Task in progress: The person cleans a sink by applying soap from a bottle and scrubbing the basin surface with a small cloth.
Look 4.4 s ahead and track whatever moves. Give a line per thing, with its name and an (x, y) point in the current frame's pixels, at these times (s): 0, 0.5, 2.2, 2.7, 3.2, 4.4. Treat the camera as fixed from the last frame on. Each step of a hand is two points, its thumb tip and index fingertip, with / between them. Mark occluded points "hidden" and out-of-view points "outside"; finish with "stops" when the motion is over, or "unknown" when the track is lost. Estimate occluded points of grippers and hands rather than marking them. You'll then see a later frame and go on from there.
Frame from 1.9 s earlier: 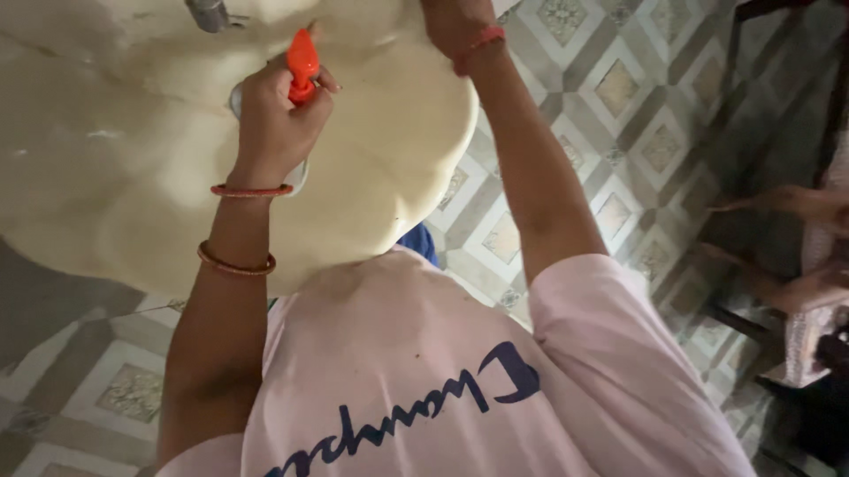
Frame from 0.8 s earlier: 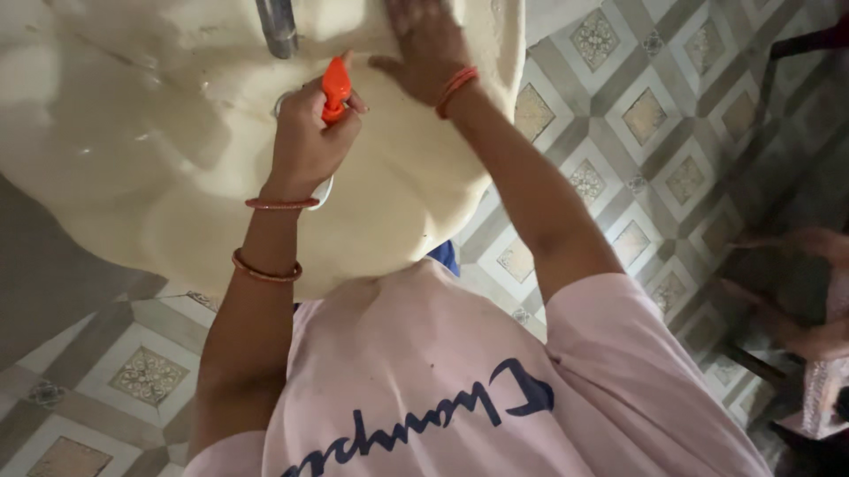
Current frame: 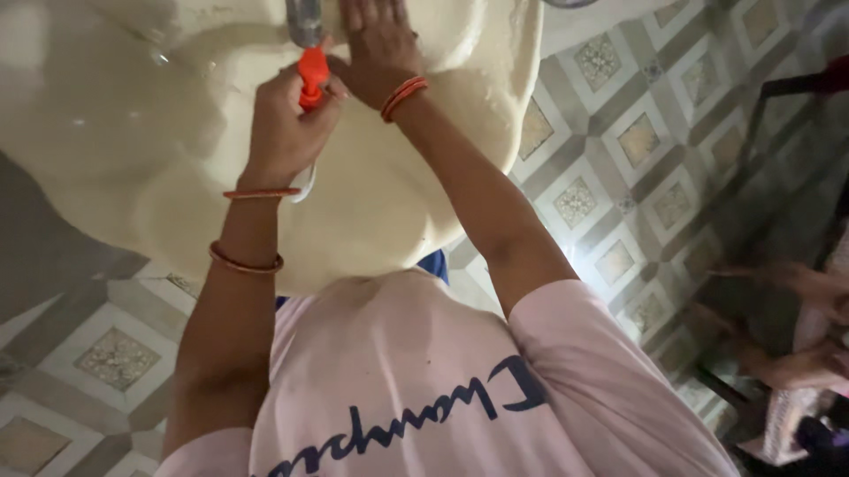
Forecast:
white spray bottle with orange trigger: (306, 117) (308, 116) hidden hidden hidden (286, 151)
small dark scrubbing cloth: hidden (476, 80) (391, 123) (424, 121) (377, 159) (327, 121)
left hand: (332, 94)/(329, 47) (329, 99)/(333, 93) unknown
right hand: (326, 62)/outside (444, 96)/(473, 37) (387, 160)/(382, 137) (418, 158)/(407, 135) (380, 221)/(366, 173) (314, 178)/(293, 136)

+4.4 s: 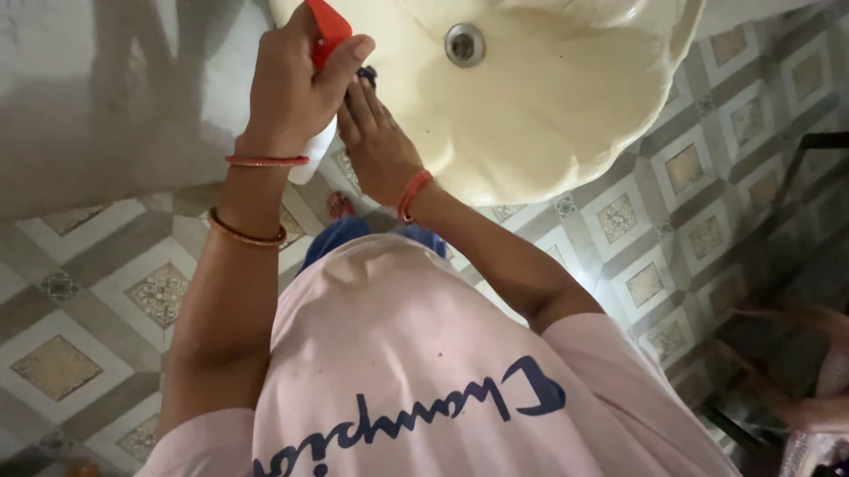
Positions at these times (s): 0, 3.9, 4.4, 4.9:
white spray bottle with orange trigger: (322, 99) (351, 105) (353, 94) (354, 91)
left hand: (365, 42)/(337, 38) outside/(393, 41) outside/(386, 30) outside/(397, 18)

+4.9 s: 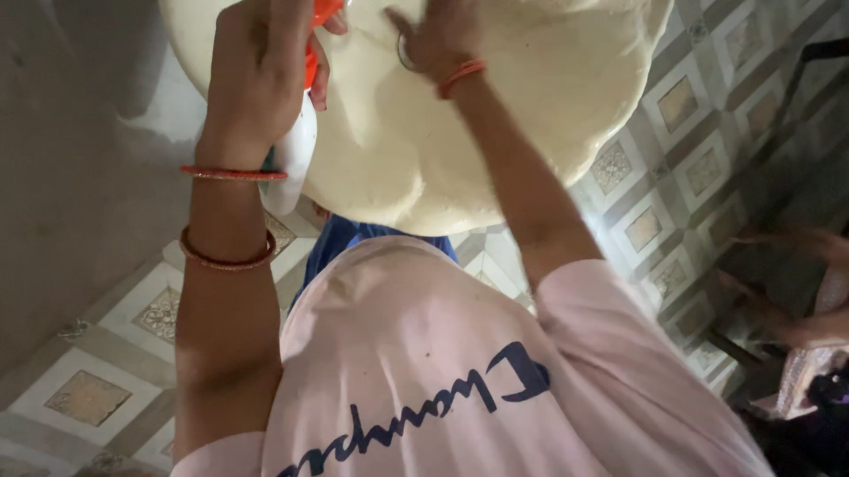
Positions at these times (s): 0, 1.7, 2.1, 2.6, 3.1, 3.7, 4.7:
white spray bottle with orange trigger: (301, 113) (304, 135) (306, 135) (304, 134) (304, 140) (300, 133) (308, 127)
small dark scrubbing cloth: hidden (399, 80) (350, 69) (445, 94) (345, 47) (481, 83) (547, 52)
left hand: outside/(337, 29) (280, 28)/(318, 59) (288, 31)/(327, 67) (286, 28)/(317, 61) (296, 28)/(325, 73) (294, 19)/(327, 72) (319, 24)/(342, 52)
right hand: (368, 11)/outside (325, 80)/(338, 28) (322, 88)/(318, 66) (405, 122)/(418, 99) (311, 106)/(310, 81) (430, 113)/(448, 96) (497, 99)/(524, 56)

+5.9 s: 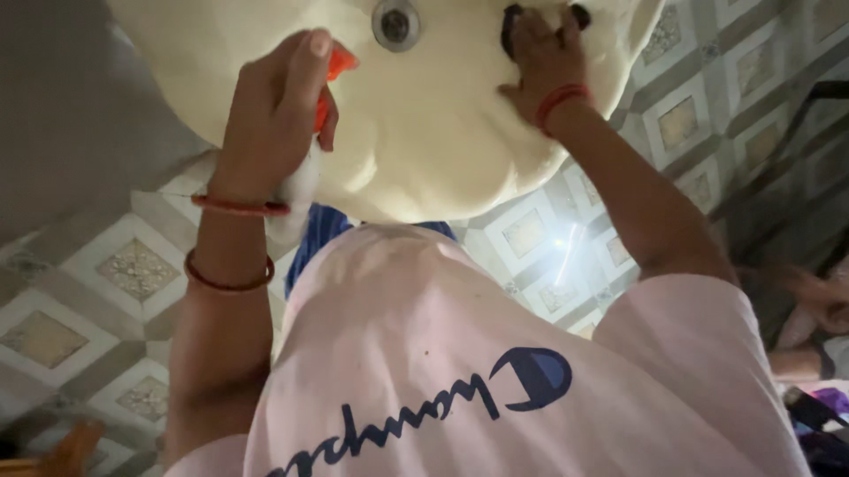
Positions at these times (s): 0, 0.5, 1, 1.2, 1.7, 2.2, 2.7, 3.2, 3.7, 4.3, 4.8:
white spray bottle with orange trigger: (309, 146) (307, 137) (274, 138) (268, 136) (265, 143) (259, 147) (239, 153) (248, 153) (259, 146) (258, 149) (267, 158)
small dark scrubbing cloth: (537, 23) (540, 33) (544, 46) (546, 51) (391, 155) (310, 150) (301, 91) outside (406, 5) (524, 81) (481, 79)
left hand: (320, 38)/(351, 70) (318, 33)/(347, 74) (287, 23)/(320, 65) (252, 16)/(283, 84) (253, 34)/(275, 86) (251, 35)/(298, 79) (219, 36)/(277, 57) (242, 50)/(283, 66) (268, 57)/(301, 73) (257, 57)/(301, 75) (272, 58)/(312, 77)
right hand: (500, 87)/(514, 25) outside/(490, 2) (471, 20)/(514, 10) (490, 81)/(525, 16) (384, 198)/(381, 160) (270, 211)/(262, 185) (275, 158)/(255, 136) outside outside (499, 85)/(491, 69) (453, 84)/(452, 76)

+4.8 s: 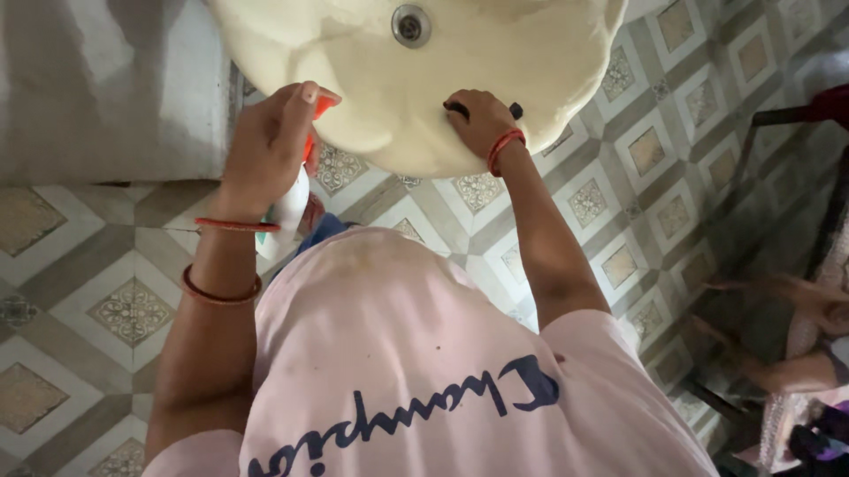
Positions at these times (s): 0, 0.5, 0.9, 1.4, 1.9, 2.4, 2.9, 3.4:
white spray bottle with orange trigger: (299, 179) (311, 189) (327, 193) (344, 186) (346, 192) (346, 191) (345, 188) (338, 190)
small dark scrubbing cloth: (475, 109) (472, 55) outside outside outside (379, 77) (416, 102) (392, 103)
left hand: (310, 89)/(338, 107) (333, 103)/(356, 120) (344, 100)/(362, 115) (350, 86)/(369, 102) stops
right hand: (450, 114)/(449, 107) (474, 34)/(474, 33) outside outside outside (372, 53)/(367, 55) (406, 114)/(410, 91) (390, 71)/(382, 83)

